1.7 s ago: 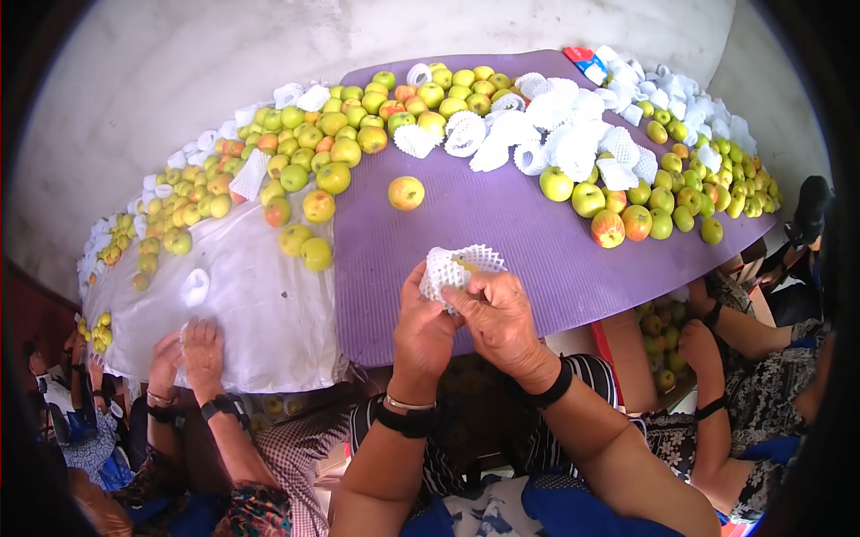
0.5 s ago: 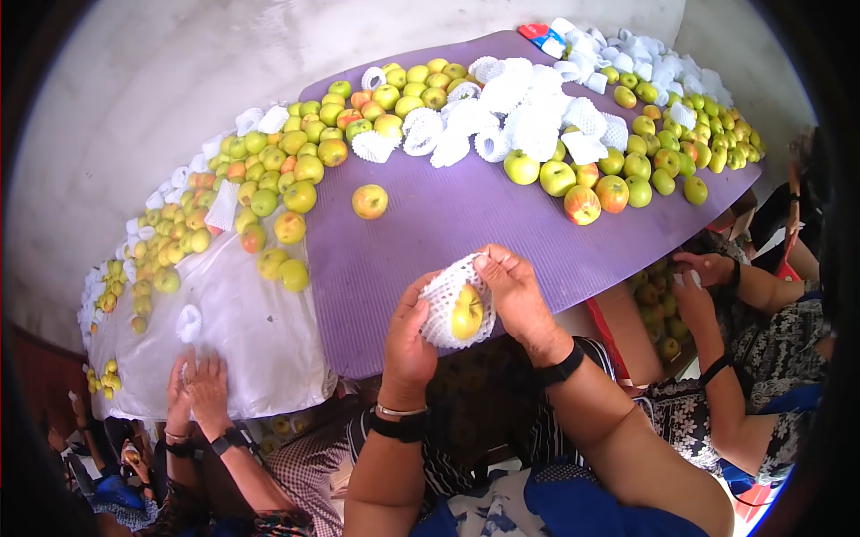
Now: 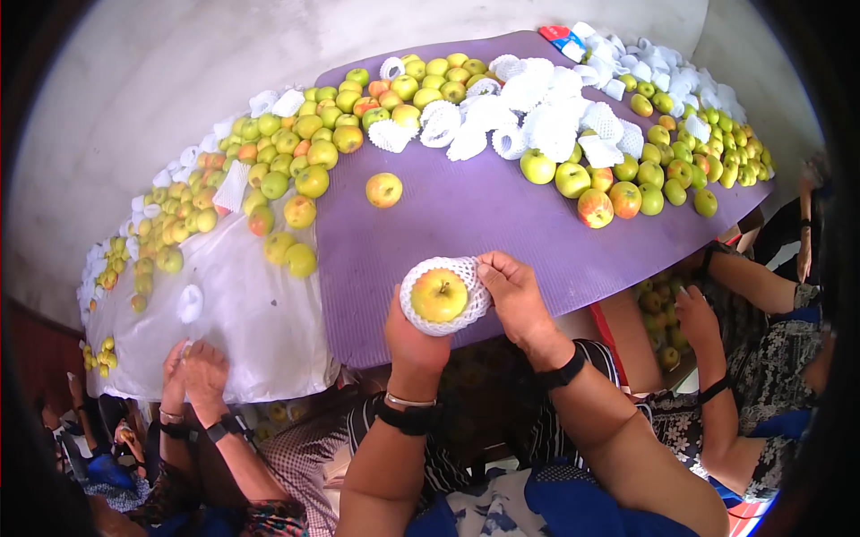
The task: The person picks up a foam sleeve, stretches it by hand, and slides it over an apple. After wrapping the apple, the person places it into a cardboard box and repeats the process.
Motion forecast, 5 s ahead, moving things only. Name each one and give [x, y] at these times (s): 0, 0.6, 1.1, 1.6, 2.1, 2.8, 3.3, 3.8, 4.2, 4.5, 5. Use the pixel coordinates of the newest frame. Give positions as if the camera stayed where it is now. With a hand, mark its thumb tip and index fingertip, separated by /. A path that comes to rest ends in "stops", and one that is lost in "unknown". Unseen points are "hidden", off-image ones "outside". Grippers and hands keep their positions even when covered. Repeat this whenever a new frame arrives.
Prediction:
yellow apple with red blush: [438, 295] [426, 309] [445, 365] [457, 406] [485, 403] [480, 404] [480, 400] hidden hidden hidden hidden
white foam net sleeve: [446, 295] [427, 309] [441, 355] [457, 405] [484, 403] [480, 405] [479, 401] hidden hidden hidden hidden
left hand: [413, 286]/[432, 266] [385, 287]/[424, 272] [427, 301]/[451, 303] [332, 300]/[374, 299] [329, 305]/[359, 305] [365, 301]/[384, 303] outside/[510, 527] unknown
right hand: [475, 270]/[467, 276] [467, 280]/[468, 269] [456, 377]/[427, 324] [457, 408]/[450, 387] [477, 403]/[482, 396] [477, 405]/[478, 406] [476, 393]/[481, 389] [449, 434]/[455, 426] [456, 425]/[463, 416] [580, 256]/[583, 257] [585, 173]/[589, 172]

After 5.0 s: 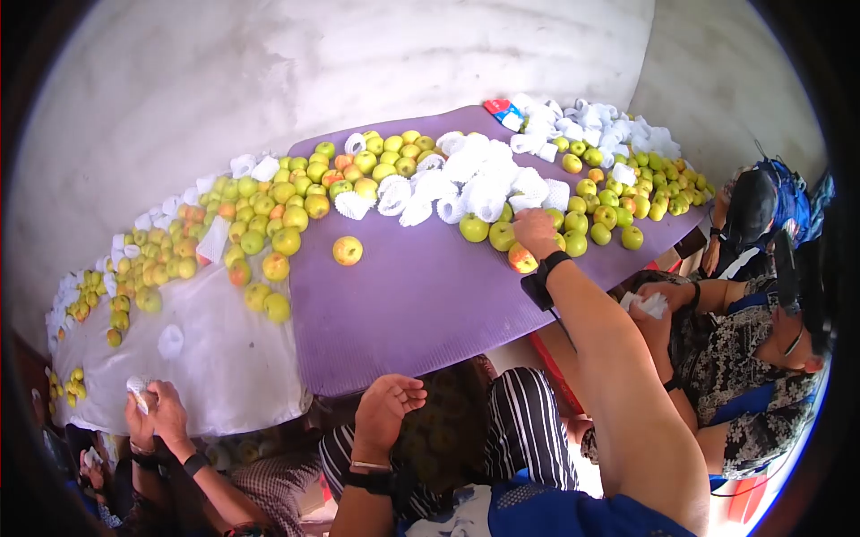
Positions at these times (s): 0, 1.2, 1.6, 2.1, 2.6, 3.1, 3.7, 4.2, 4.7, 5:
white foam net sleeve: [525, 203] [432, 445] [440, 431] [440, 430] [426, 443] [416, 445] [419, 457] [428, 443] [436, 430] [432, 441]
left hand: [379, 383]/[407, 381] [431, 447]/[428, 440] [423, 455]/[424, 454] [413, 436]/[419, 426] [425, 437]/[419, 433] [409, 436]/[412, 425] [405, 442]/[417, 452] [406, 453]/[415, 476] [358, 460]/[378, 463] [411, 450]/[416, 446]
right hand: [514, 228]/[519, 227] [449, 449]/[439, 437] [458, 421]/[457, 409] [463, 430]/[447, 409] [428, 463]/[437, 406] [429, 470]/[424, 458] [415, 466]/[416, 457] [408, 461]/[410, 454] [423, 447]/[425, 440] [429, 447]/[432, 442]

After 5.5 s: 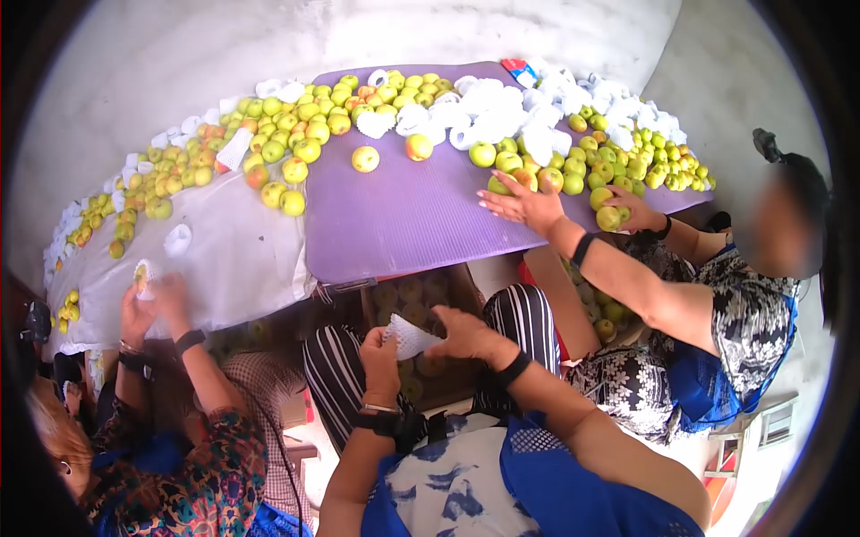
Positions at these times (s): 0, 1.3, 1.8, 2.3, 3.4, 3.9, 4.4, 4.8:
white foam net sleeve: [408, 337] [421, 331] [406, 332] [410, 325] [424, 319] [424, 324] [429, 324] [420, 321]
green apple: [500, 184] [473, 206] [432, 309] [434, 335] [438, 324] [427, 334] [434, 329] [420, 330]
left hand: [394, 335]/[396, 331] [400, 328]/[404, 324] [406, 329]/[398, 331] [417, 332]/[407, 336] [422, 341]/[419, 339] [424, 337]/[411, 324] [429, 336]/[412, 318] [416, 331]/[409, 316]
right hand: [429, 346]/[436, 315] [467, 207]/[477, 200] [447, 316]/[426, 301] [446, 333]/[420, 327] [433, 342]/[442, 305] [432, 345]/[430, 313] [449, 316]/[449, 311] [433, 345]/[427, 330]

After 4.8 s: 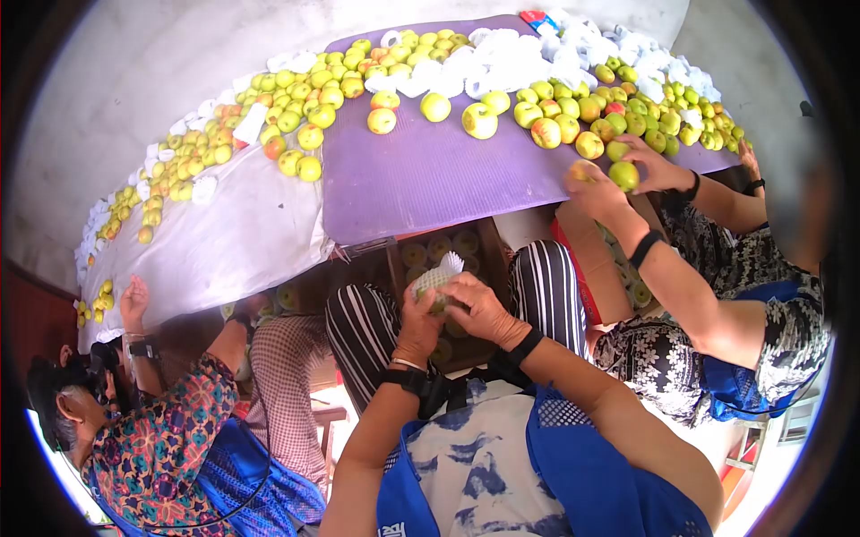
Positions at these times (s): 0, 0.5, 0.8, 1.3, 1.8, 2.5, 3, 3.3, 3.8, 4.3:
white foam net sleeve: [437, 281] [443, 290] [444, 289] [449, 298] [436, 285] [431, 294] [447, 303] [449, 303] [433, 304] [443, 318]
green apple: [433, 290] [437, 295] [440, 295] [448, 302] [436, 287] [431, 283] [450, 299] [447, 302] [433, 300] [444, 318]
left hand: [432, 292]/[428, 276] [431, 292]/[437, 279] [429, 290]/[439, 277] [448, 300]/[438, 284] [429, 292]/[431, 278] [408, 294]/[425, 271] [419, 287]/[442, 277] [413, 285]/[440, 277] [410, 289]/[434, 277] [417, 287]/[447, 287]
right hand: [450, 306]/[442, 290] [462, 272]/[466, 276] [463, 271]/[462, 269] [461, 275]/[461, 268] [447, 301]/[441, 292] [453, 298]/[458, 289] [458, 282]/[456, 273] [465, 270]/[460, 277] [460, 277]/[459, 277] [452, 310]/[441, 278]

